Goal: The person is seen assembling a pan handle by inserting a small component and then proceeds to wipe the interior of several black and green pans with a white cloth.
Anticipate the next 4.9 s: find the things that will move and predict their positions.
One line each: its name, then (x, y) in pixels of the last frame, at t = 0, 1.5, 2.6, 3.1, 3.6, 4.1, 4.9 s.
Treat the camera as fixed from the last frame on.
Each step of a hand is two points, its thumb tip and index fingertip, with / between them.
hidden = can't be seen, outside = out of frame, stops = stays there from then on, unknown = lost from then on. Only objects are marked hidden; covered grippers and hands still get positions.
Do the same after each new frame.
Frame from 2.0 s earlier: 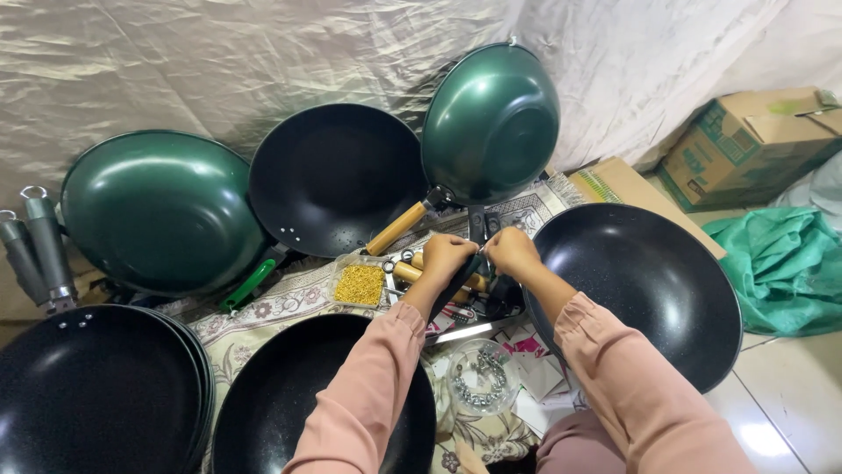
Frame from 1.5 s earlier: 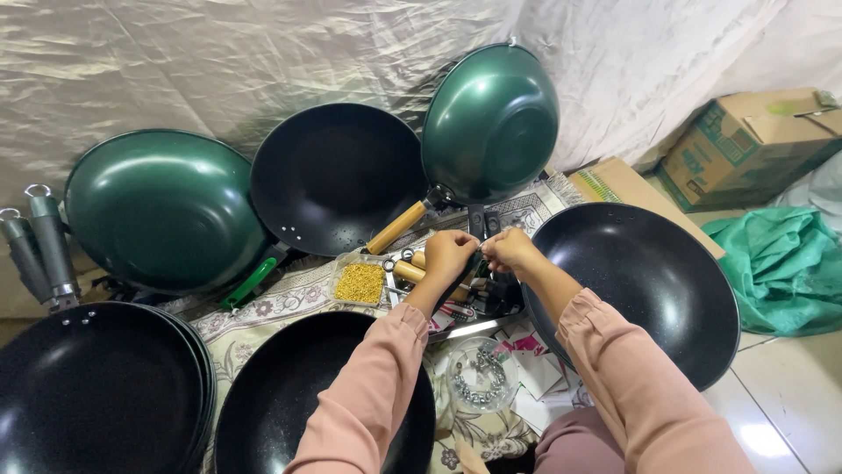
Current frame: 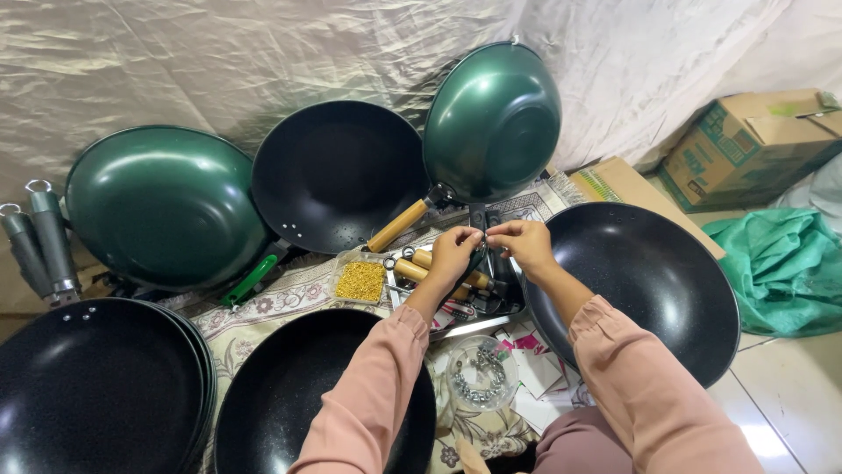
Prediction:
left hand: (479, 236)/(481, 236) (479, 243)/(473, 228) (481, 252)/(483, 243) (475, 248)/(468, 238) (473, 248)/(463, 239) (474, 246)/(473, 245) (474, 242)/(480, 243)
right hand: (489, 241)/(490, 230) (488, 248)/(486, 207) (487, 252)/(481, 211) (482, 250)/(481, 242) stops

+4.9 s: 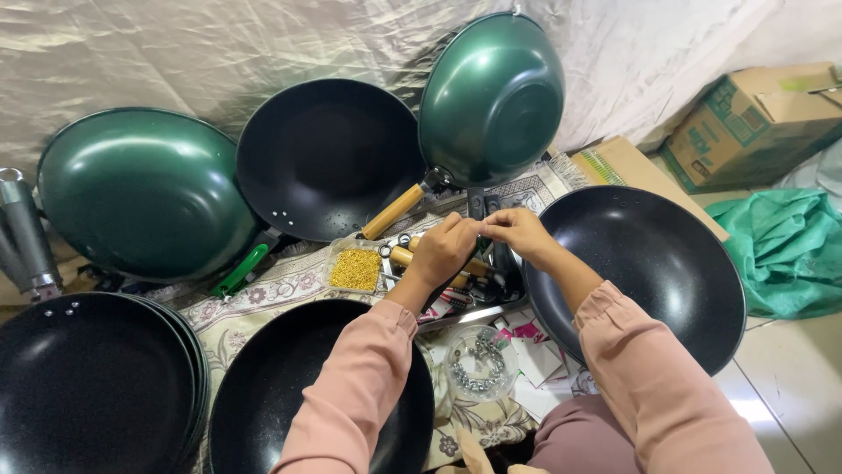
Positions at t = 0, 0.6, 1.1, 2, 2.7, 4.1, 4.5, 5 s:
left hand: (474, 226)/(480, 227) (475, 229)/(482, 231) (475, 230)/(472, 228) (470, 224)/(459, 214) (473, 228)/(461, 212) (484, 233)/(497, 230) (487, 236)/(493, 235) (479, 227)/(482, 216)

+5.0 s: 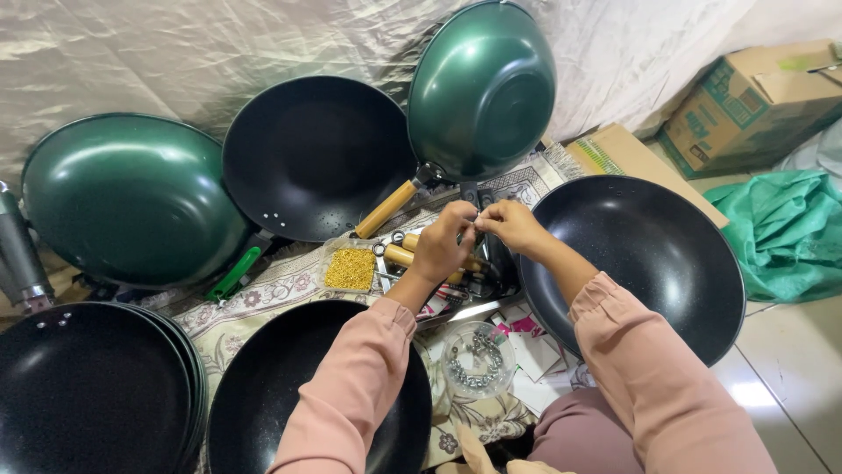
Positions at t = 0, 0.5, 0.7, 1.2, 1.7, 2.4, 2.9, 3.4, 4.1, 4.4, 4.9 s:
left hand: (471, 223)/(474, 212) (470, 228)/(471, 213) (470, 226)/(474, 214) (475, 233)/(470, 216) (474, 231)/(470, 228) stops

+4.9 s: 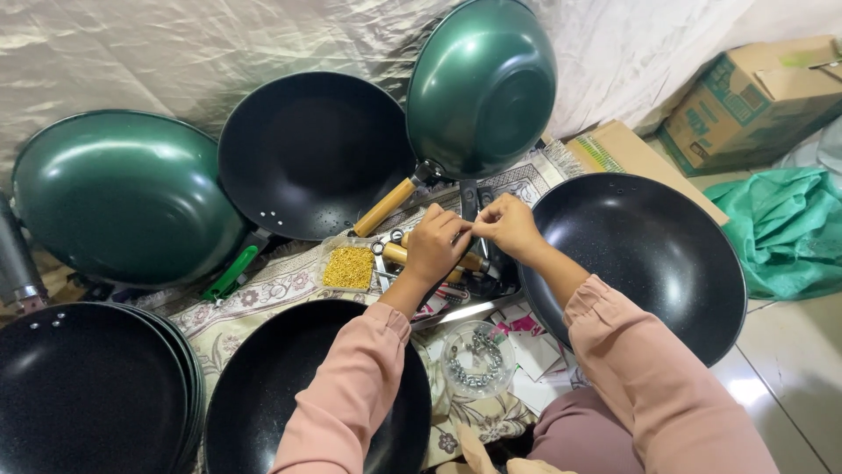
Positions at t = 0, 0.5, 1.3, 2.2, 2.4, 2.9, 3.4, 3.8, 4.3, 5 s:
white cloth: hidden hidden hidden hidden hidden hidden (424, 316) (396, 322) (380, 334) (383, 365)
left hand: (471, 226)/(469, 229) (472, 229)/(469, 226) (469, 225)/(468, 223) (415, 344)/(419, 326) (409, 369)/(422, 331) (408, 371)/(418, 333) (422, 375)/(404, 309) (408, 363)/(391, 317) (351, 338)/(351, 318) (347, 353)/(372, 359)
right hand: (473, 230)/(478, 227) (472, 228)/(476, 225) (479, 224)/(480, 219) (437, 329)/(435, 322) (446, 371)/(435, 321) (442, 349)/(439, 336) (419, 301)/(427, 298) (418, 276)/(429, 282) (430, 280)/(439, 283) (381, 340)/(382, 284)

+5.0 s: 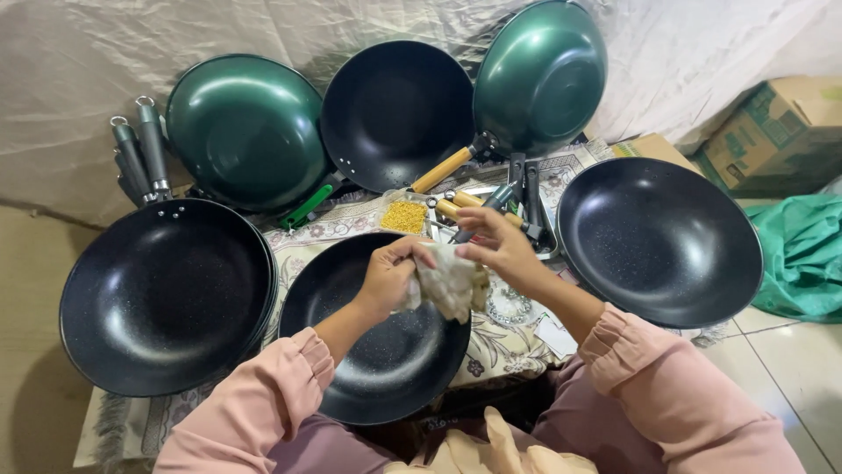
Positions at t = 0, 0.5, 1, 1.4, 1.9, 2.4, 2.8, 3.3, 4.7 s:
white cloth: (447, 278) (442, 274) (451, 262) (445, 265) (515, 174) (451, 244) (498, 201) (448, 243) (428, 350)
left hand: (416, 266)/(441, 268) (413, 244)/(421, 241) (439, 262)/(431, 246) (422, 257)/(427, 242) (370, 259)/(358, 224) (352, 253)/(357, 240) stops
right hand: (451, 251)/(456, 210) (434, 281)/(437, 240) (457, 264)/(453, 239) (445, 229)/(436, 232) (523, 191)/(522, 163) (462, 272)/(441, 246) (506, 227)/(491, 208) (464, 267)/(441, 254) (443, 375)/(437, 364)

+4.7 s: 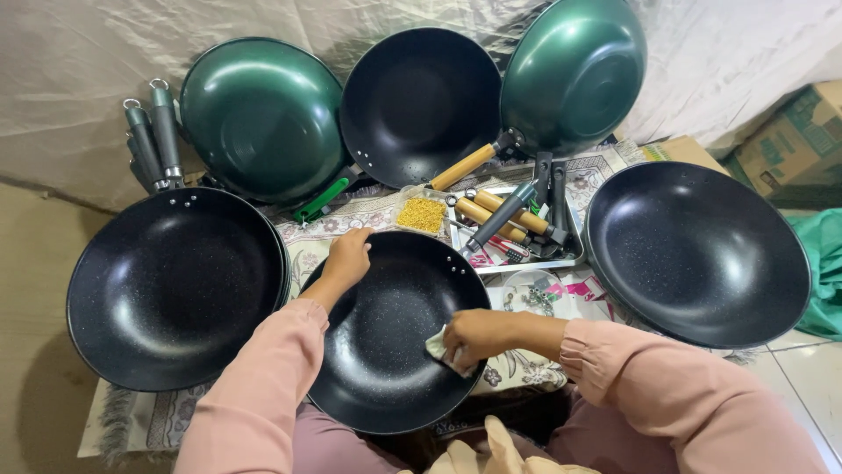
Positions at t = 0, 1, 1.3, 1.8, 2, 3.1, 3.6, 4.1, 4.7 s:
black wok with grey-green handle: (395, 332) (411, 333) (413, 332) (416, 333) (415, 332) (406, 324) (395, 320) stops
white cloth: (445, 348) (448, 322) (440, 260) (381, 334) (403, 275) (423, 283) (427, 273) (450, 269) (366, 328)
left hand: (366, 246)/(372, 233) (368, 245)/(366, 243) (365, 245)/(364, 241) (371, 243)/(370, 241) (374, 242)/(376, 237) (418, 282)/(419, 268) (414, 286)/(411, 269) (446, 269)/(455, 261) (354, 302)/(350, 299)
right hand: (459, 374)/(454, 362) (463, 337)/(458, 336) (460, 285)/(454, 280) (413, 366)/(385, 348) (425, 308)/(410, 296) (521, 239)/(500, 225) (524, 262)/(510, 243) stops

